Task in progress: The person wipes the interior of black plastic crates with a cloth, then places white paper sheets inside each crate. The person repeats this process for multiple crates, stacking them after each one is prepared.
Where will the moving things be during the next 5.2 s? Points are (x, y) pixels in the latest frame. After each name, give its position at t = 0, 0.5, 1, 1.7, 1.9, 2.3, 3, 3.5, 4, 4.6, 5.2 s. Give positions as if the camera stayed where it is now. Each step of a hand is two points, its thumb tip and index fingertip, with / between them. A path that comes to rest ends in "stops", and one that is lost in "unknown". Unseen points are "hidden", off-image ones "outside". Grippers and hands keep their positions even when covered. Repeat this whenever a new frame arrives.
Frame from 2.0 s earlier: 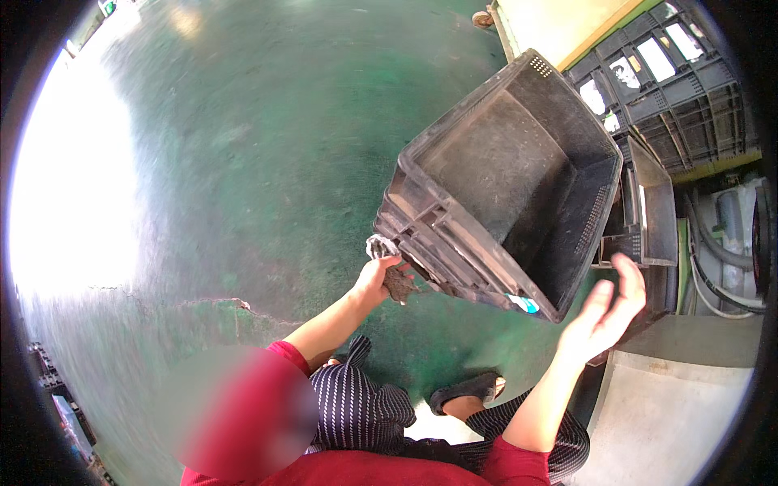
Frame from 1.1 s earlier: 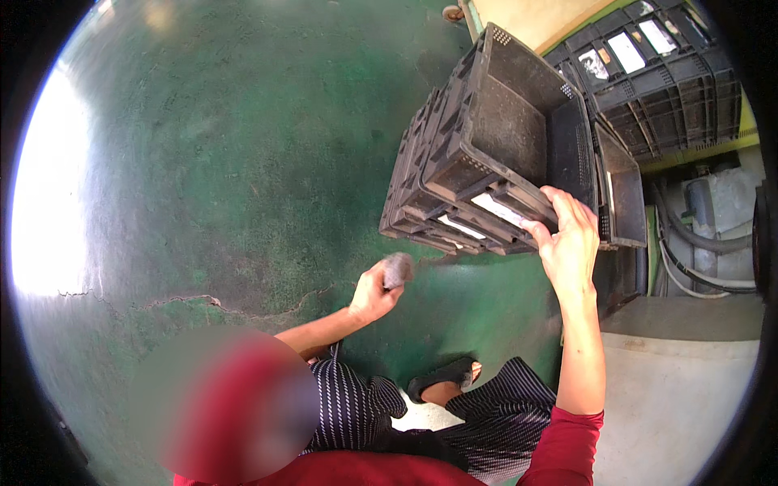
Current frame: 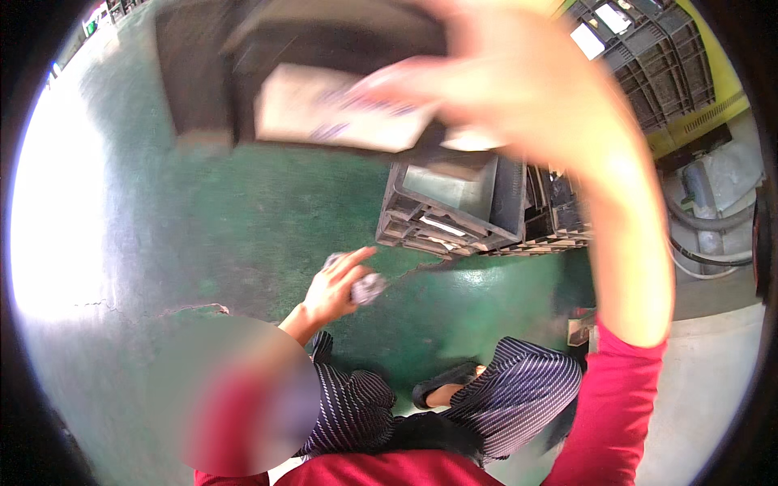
grey cloth rag: (362, 283) (249, 397) (251, 350) (251, 336) (252, 306) (319, 266) (378, 201) (406, 189) (390, 211) (347, 241) (361, 236)
black plastic crate: (328, 73) (250, 272) (255, 274) (274, 280) (320, 284) (329, 285) (329, 285) (329, 285) (329, 285) (313, 273) (308, 263)
left hand: (363, 291)/(367, 273) (254, 395)/(248, 385) (259, 352)/(254, 339) (257, 345)/(250, 335) (255, 298)/(253, 286) (275, 257)/(288, 251) (374, 223)/(365, 210) (308, 133)/(304, 129) (415, 161)/(397, 173) (259, 278)/(246, 270) (260, 269)/(251, 263)
right hand: (324, 93)/(344, 15) (296, 315)/(292, 313) (430, 266)/(431, 263) (342, 285)/(356, 286) (375, 326)/(389, 319) (389, 209)/(384, 212) (405, 185)/(379, 188) (491, 193)/(493, 189) (374, 256)/(374, 220) (326, 252)/(339, 231) (346, 235)/(355, 228)

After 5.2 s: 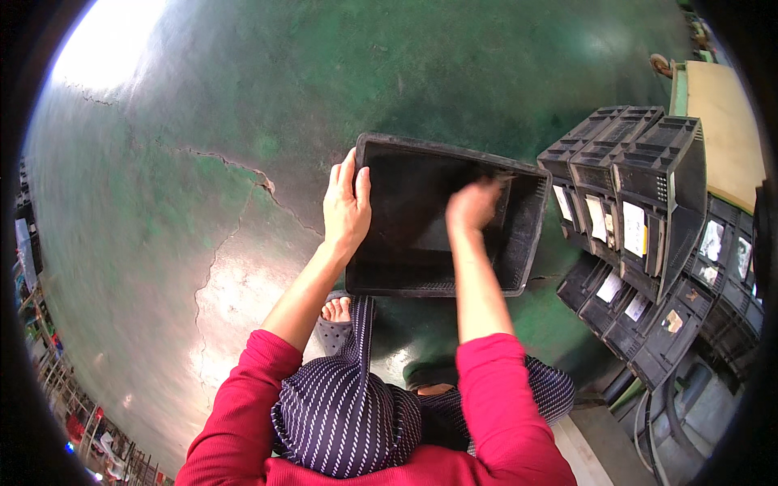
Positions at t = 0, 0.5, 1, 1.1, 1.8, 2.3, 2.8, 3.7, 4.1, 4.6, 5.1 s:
grey cloth rag: (491, 194) (391, 231) (408, 216) (391, 185) (487, 247) (446, 209) (471, 229) (441, 205) (430, 210) (463, 208) (414, 225)
left hand: (365, 171)/(354, 151) (371, 161)/(360, 142) (375, 165)/(365, 145) (372, 163)/(362, 144) (369, 166)/(357, 150) (366, 163)/(354, 146) (371, 160)/(360, 143) (376, 162)/(367, 148) (375, 159)/(365, 146) (366, 153)/(362, 144) (354, 172)/(367, 163)
right hand: (478, 181)/(490, 178) (383, 232)/(378, 221) (408, 225)/(400, 216) (396, 203)/(385, 191) (474, 267)/(485, 260) (437, 234)/(441, 232) (454, 238)/(466, 214) (385, 175)/(382, 157) (378, 255)/(367, 249) (467, 236)/(455, 210) (407, 228)/(420, 207)

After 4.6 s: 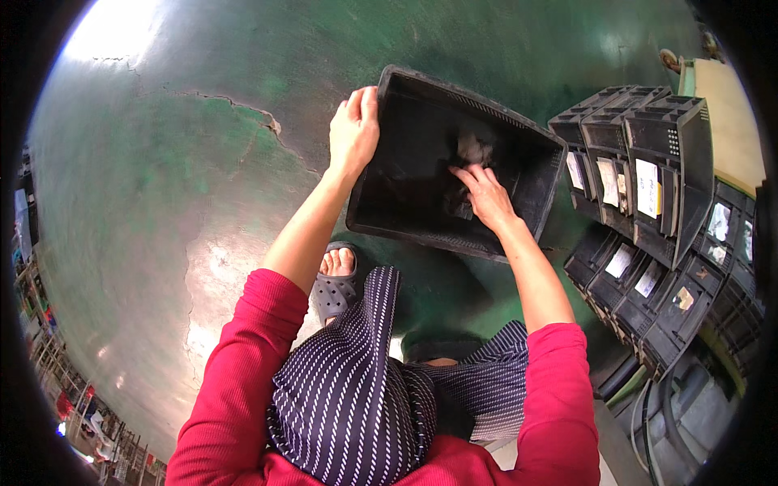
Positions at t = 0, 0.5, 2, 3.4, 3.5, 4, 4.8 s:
grey cloth rag: (468, 164) (419, 170) (374, 59) (395, 234) (494, 251) (469, 200) (580, 218)
black plastic crate: (453, 166) (445, 165) (460, 170) (453, 179) (454, 178) (499, 160) (519, 131)
left hand: (373, 93)/(368, 90) (358, 116)/(372, 109) (381, 135)/(364, 110) (385, 129)/(371, 104) (386, 131)/(371, 106) (475, 123)/(463, 45) (548, 77)/(557, 4)
right hand: (471, 194)/(460, 164) (412, 173)/(426, 153) (374, 64)/(388, 59) (392, 252)/(398, 248) (489, 261)/(497, 260) (480, 202)/(480, 185) (640, 214)/(609, 204)

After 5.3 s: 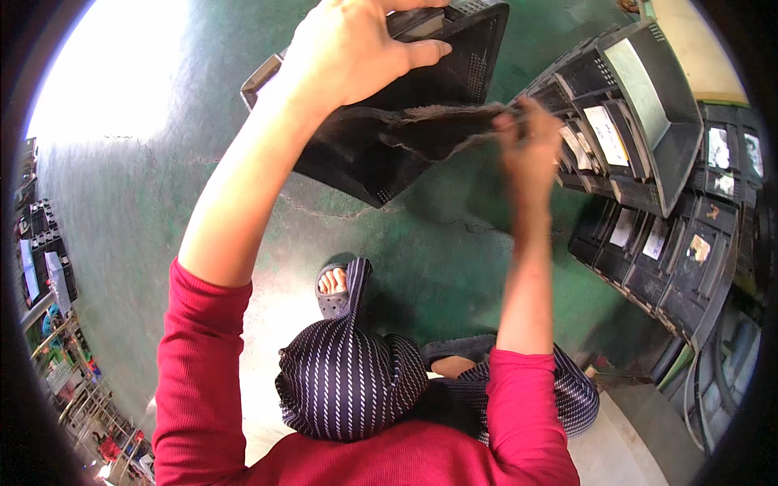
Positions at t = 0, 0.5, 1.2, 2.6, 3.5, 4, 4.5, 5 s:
grey cloth rag: (438, 128) (404, 143) (426, 51) (387, 45) (432, 131) (438, 161) (419, 172) (397, 183)
black plastic crate: (383, 103) (377, 76) (378, 97) (396, 80) (388, 98) (370, 124) (379, 165) (371, 164)
left hand: (443, 45)/(433, 1) (418, 21)/outside (432, 12)/outside outside outside (306, 57)/(305, 42) (296, 148)/(288, 133) (301, 150)/(294, 136)
right hand: (505, 113)/(521, 101) (416, 161)/(404, 143) (451, 86)/(432, 55) (380, 25)/outside (455, 93)/(444, 75) (449, 139)/(448, 139) (446, 220)/(450, 219) (339, 210)/(341, 216)

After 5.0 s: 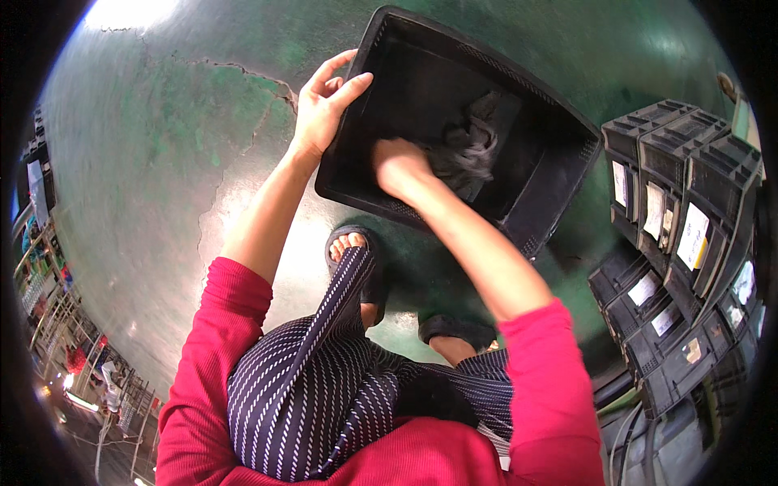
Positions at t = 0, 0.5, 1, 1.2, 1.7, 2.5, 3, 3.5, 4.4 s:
grey cloth rag: (462, 152) (414, 149) (381, 165) (417, 105) (368, 81) (457, 169) (477, 158) (476, 120) (471, 97)
black plastic crate: (456, 131) (456, 136) (461, 134) (467, 144) (469, 142) (484, 155) (494, 162) (496, 156) (502, 162)
left hand: (368, 81)/(359, 56) (372, 78)/(363, 54) (364, 82)/(357, 59) (351, 116)/(341, 89) (354, 105)/(340, 84) (406, 88)/(409, 67) (418, 101)/(417, 78) (414, 126)/(419, 75) (421, 119)/(424, 76)
right hand: (383, 161)/(382, 167) (347, 174)/(347, 167) (383, 157)/(391, 144) (417, 97)/(420, 84) (370, 62)/(375, 54) (456, 168)/(449, 135) (386, 154)/(400, 131) (491, 106)/(503, 91) (449, 135)/(440, 96)

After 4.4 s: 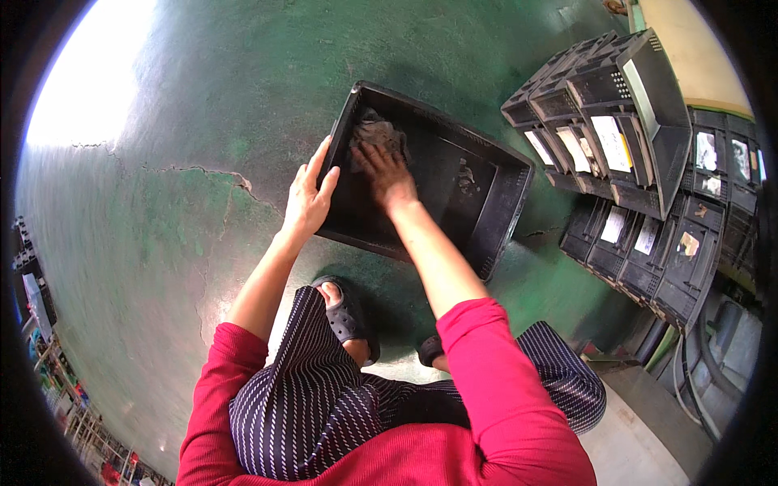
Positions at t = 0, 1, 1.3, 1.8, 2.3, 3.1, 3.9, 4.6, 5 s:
grey cloth rag: (378, 140) (422, 207) (405, 175) (600, 206) (621, 322) (507, 336) (494, 358) stops
black plastic crate: (423, 180) (421, 191) (336, 145) (198, 102) (182, 105) stops
black plastic crate: (638, 125) (638, 125) (638, 125) (645, 118) (656, 172) (378, 152) (379, 161) stops
white paper sheet: (641, 97) (641, 97) (641, 97) (641, 97) (661, 188) (383, 157) (368, 156) (365, 157) (363, 160)
left hand: (335, 170)/(326, 137) (334, 174)/(327, 143) (247, 166)/(235, 146) (159, 159)/(146, 170) (242, 152)/(267, 132) (301, 196)/(307, 159) (443, 125)/(440, 117) (445, 131)/(431, 118) (410, 154)/(400, 124)
right hand: (373, 177)/(353, 149) (395, 225)/(403, 208) (418, 162)/(412, 163) (619, 174)/(649, 171) (622, 297)/(660, 268) (496, 332)/(507, 305) (497, 354)/(507, 338) (493, 357)/(502, 341) (492, 352)/(501, 336)

